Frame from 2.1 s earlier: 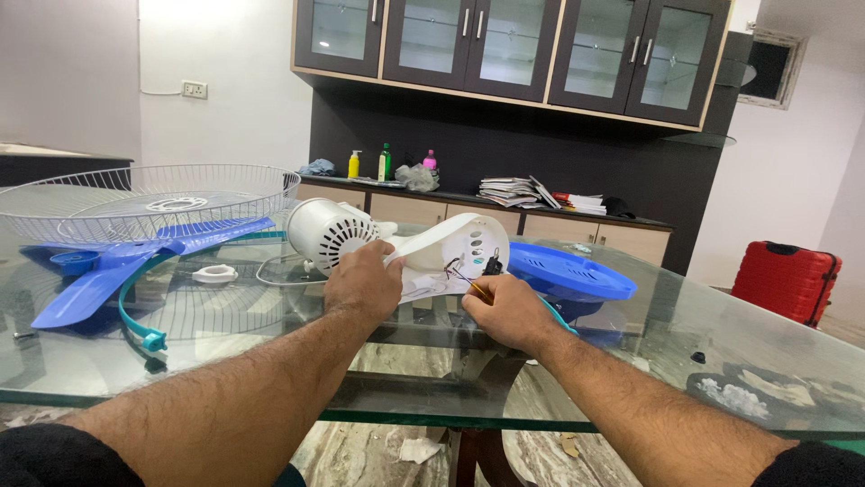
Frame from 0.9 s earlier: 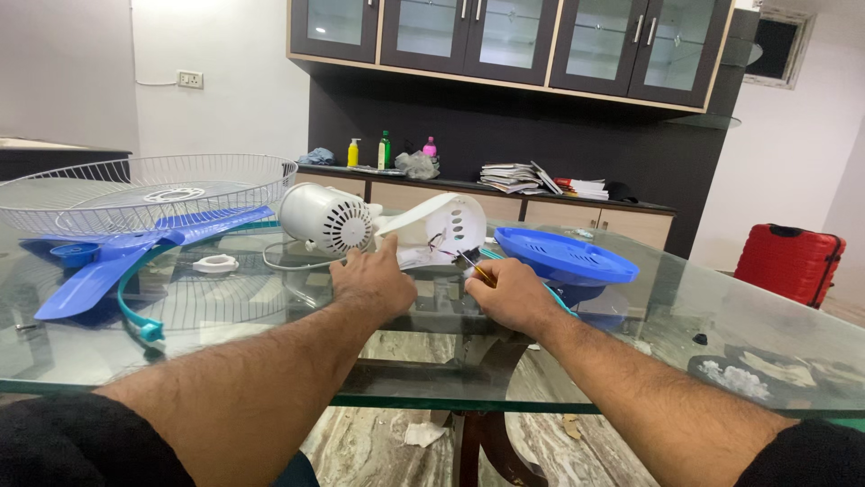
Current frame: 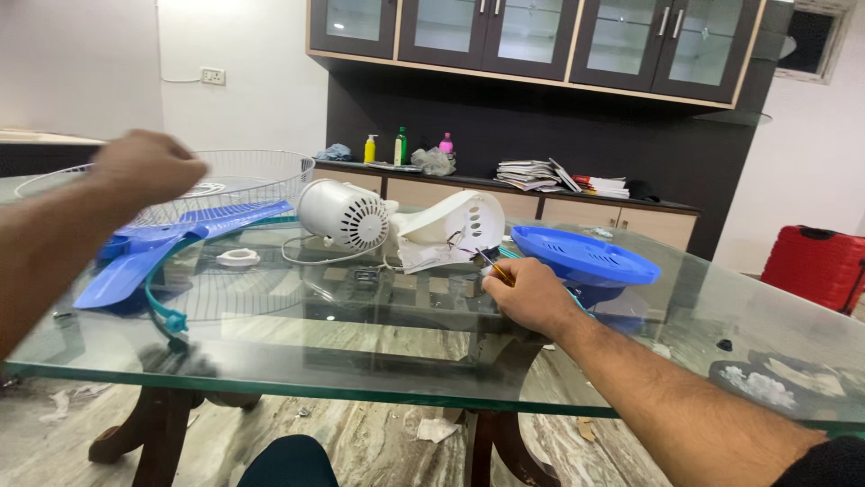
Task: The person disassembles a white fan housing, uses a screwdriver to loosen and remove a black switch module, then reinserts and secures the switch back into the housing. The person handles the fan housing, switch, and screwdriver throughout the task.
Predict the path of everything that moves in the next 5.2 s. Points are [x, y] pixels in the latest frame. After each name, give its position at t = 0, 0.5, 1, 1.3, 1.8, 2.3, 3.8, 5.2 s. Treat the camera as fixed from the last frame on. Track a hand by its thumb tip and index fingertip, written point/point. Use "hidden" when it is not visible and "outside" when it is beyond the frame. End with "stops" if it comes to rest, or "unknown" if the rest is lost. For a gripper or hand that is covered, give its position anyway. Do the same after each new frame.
yellow-handled screwdriver: [497, 271] [480, 272] [488, 286] [493, 294] [503, 310] stops
teal plastic fan guard rim: [162, 261] [162, 261] [162, 261] [162, 261] [162, 261] [162, 261] [162, 261] [527, 273]
left hand: [202, 174]/[189, 174] [249, 224]/[234, 226] [412, 260]/[411, 252] [414, 252]/[430, 237] [465, 264]/[471, 249] [588, 344]/[608, 323] [515, 297]/[517, 279] [464, 269]/[452, 258]
right hand: [487, 283]/[488, 289] [496, 281]/[483, 259] [485, 289]/[493, 288] [492, 297]/[487, 288] [532, 251]/[527, 246] [601, 272]/[595, 273] [546, 285]/[549, 292] [474, 313]/[508, 320]

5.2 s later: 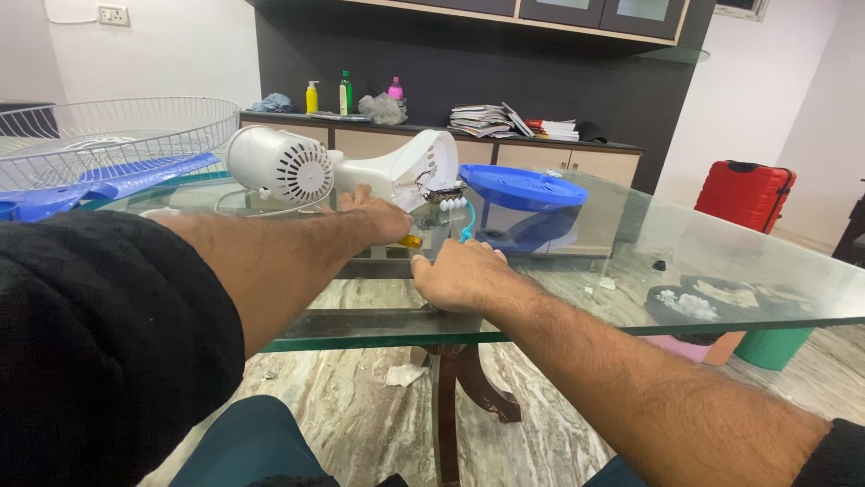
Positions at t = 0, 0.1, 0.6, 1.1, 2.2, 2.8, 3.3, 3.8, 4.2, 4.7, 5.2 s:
yellow-handled screwdriver: [409, 241] [409, 241] [409, 241] [409, 241] [409, 241] [409, 241] [409, 241] [354, 210] [385, 196] [390, 196] [397, 191]
teal plastic fan guard rim: [470, 219] [470, 217] [468, 215] [65, 212] stops
small dark metal clip: [301, 228] [301, 228] [301, 228] [301, 228] [301, 228] [301, 228] [301, 228] [301, 228] [309, 226] [395, 227] [392, 238]
left hand: [407, 221]/[396, 211] [410, 219]/[402, 205] [402, 224]/[399, 192] [401, 232]/[407, 212] [423, 232]/[419, 236] [379, 242]/[391, 222] [260, 201]/[232, 188] [260, 207]/[217, 206] [335, 231]/[289, 207] [420, 238]/[407, 223] [233, 215]/[245, 194]
right hand: [416, 262]/[452, 268] [416, 262]/[452, 268] [414, 262]/[450, 264] [406, 263]/[437, 278] [404, 240]/[447, 223] [407, 234]/[398, 230] [377, 219]/[383, 220] [388, 219]/[393, 226] [410, 205]/[409, 218] [409, 204]/[412, 213] [419, 200]/[416, 210]

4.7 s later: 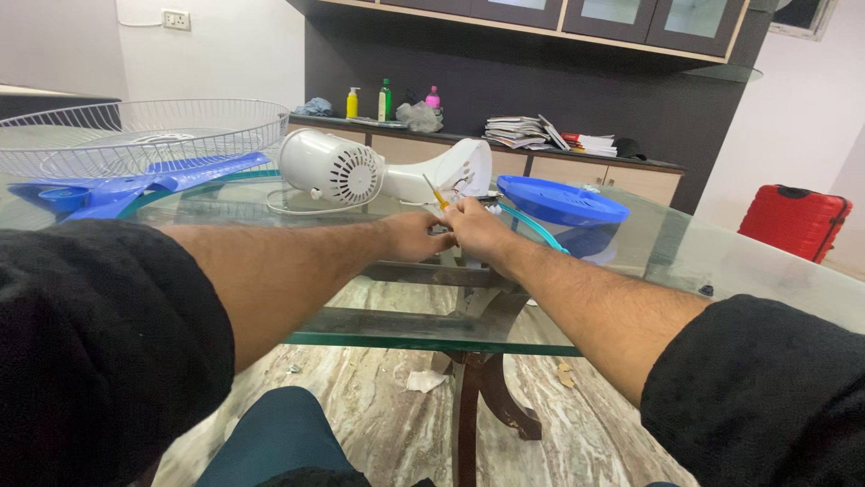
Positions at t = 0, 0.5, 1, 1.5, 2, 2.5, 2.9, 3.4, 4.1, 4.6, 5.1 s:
yellow-handled screwdriver: [441, 200] [447, 196] [444, 197] [443, 192] [450, 193] [452, 191] [416, 171] [353, 175] [370, 185] [388, 196] [400, 208]
left hand: [456, 243]/[442, 228] [280, 212]/[291, 192] [273, 198]/[275, 194] [343, 223]/[331, 186] [443, 207]/[431, 224] [447, 210]/[445, 215] [430, 170]/[433, 187] [360, 146]/[371, 162] [379, 183]/[388, 212] [398, 201]/[392, 212] [389, 165]/[392, 166]
right hand: [447, 209]/[449, 218] [457, 205]/[452, 215] [454, 205]/[451, 215] [455, 201]/[452, 210] [452, 201]/[447, 218] [454, 190]/[444, 199] [431, 192]/[435, 193] [592, 204]/[615, 218] [459, 250]/[504, 263] [421, 195]/[430, 212] [421, 202]/[433, 199]

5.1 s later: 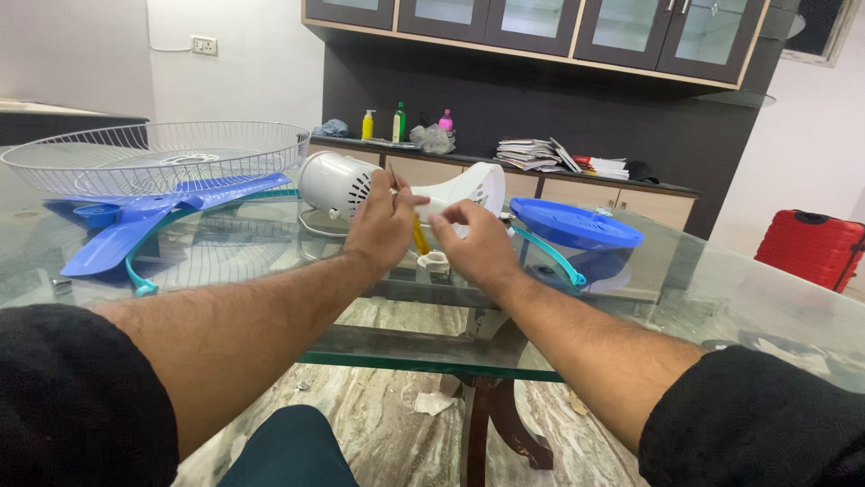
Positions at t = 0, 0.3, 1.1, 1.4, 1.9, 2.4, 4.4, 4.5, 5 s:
yellow-handled screwdriver: [416, 231] [452, 215] [465, 203] [481, 198] [515, 207] [517, 208] [495, 219] [476, 241] [456, 257]
left hand: [404, 187]/[406, 188] [450, 178]/[448, 182] [79, 286]/[48, 282] [69, 279]/[45, 288] [420, 258]/[416, 257] [443, 241]/[444, 237] unknown
right hand: [435, 223]/[445, 219] [441, 219]/[436, 217] [455, 212]/[453, 227] [470, 206]/[465, 224] [498, 212]/[488, 229] [501, 215]/[489, 231] [477, 232]/[468, 253] [464, 248]/[457, 271] [445, 267]/[439, 289]

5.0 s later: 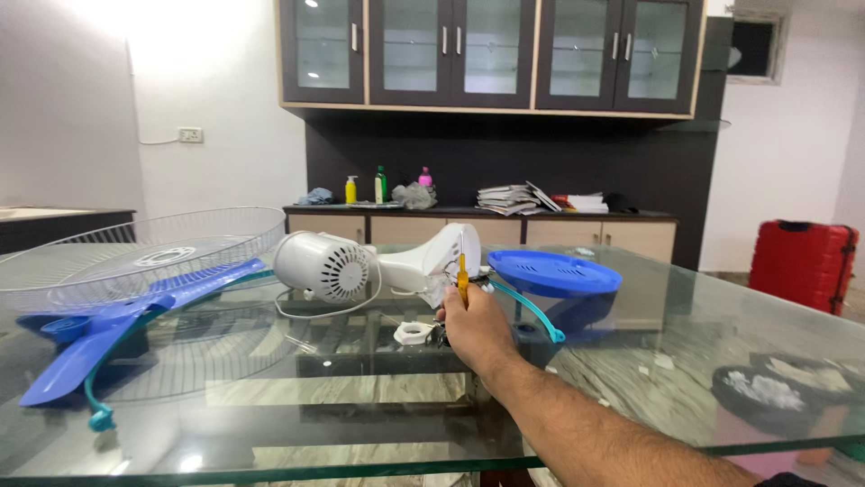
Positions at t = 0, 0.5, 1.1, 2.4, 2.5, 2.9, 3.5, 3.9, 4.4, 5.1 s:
yellow-handled screwdriver: [462, 279] [482, 253] [504, 212] [502, 255] [502, 255] [505, 254] [489, 265] hidden hidden hidden
right hand: [451, 289]/[446, 311] [472, 261]/[465, 285] [491, 223]/[489, 240] [496, 268]/[504, 266] [496, 268]/[504, 265] [501, 264]/[515, 256] [495, 265]/[510, 269] [538, 233]/[533, 231] [532, 238]/[526, 238] [530, 235]/[524, 241]

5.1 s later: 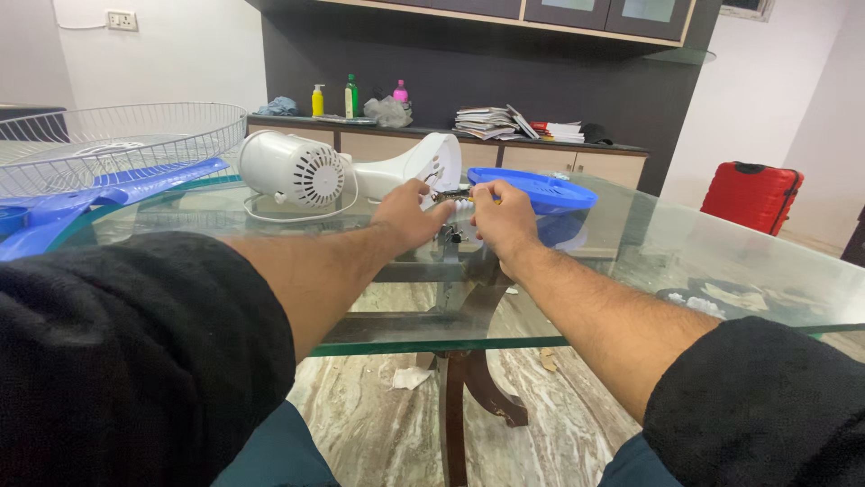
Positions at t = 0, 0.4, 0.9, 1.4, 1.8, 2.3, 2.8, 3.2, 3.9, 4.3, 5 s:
yellow-handled screwdriver: hidden [497, 201] [517, 184] [541, 203] [560, 219] [583, 237] stops
left hand: [452, 207]/[423, 193] [423, 194]/[399, 192] [426, 196]/[407, 195] [428, 203]/[411, 202] [428, 205]/[416, 206] [430, 205]/[419, 209] [427, 201]/[419, 205] [363, 172]/[364, 138] [306, 185]/[310, 146] [313, 187]/[291, 144] [297, 184]/[263, 123]
right hand: [476, 190]/[471, 197] [479, 199]/[476, 213] [500, 158]/[499, 199] [553, 217]/[569, 240] [545, 228]/[558, 231] [450, 213]/[456, 204] [447, 222]/[458, 208] [446, 222]/[457, 210] [447, 221]/[461, 211] [445, 221]/[460, 214] [447, 219]/[462, 220]

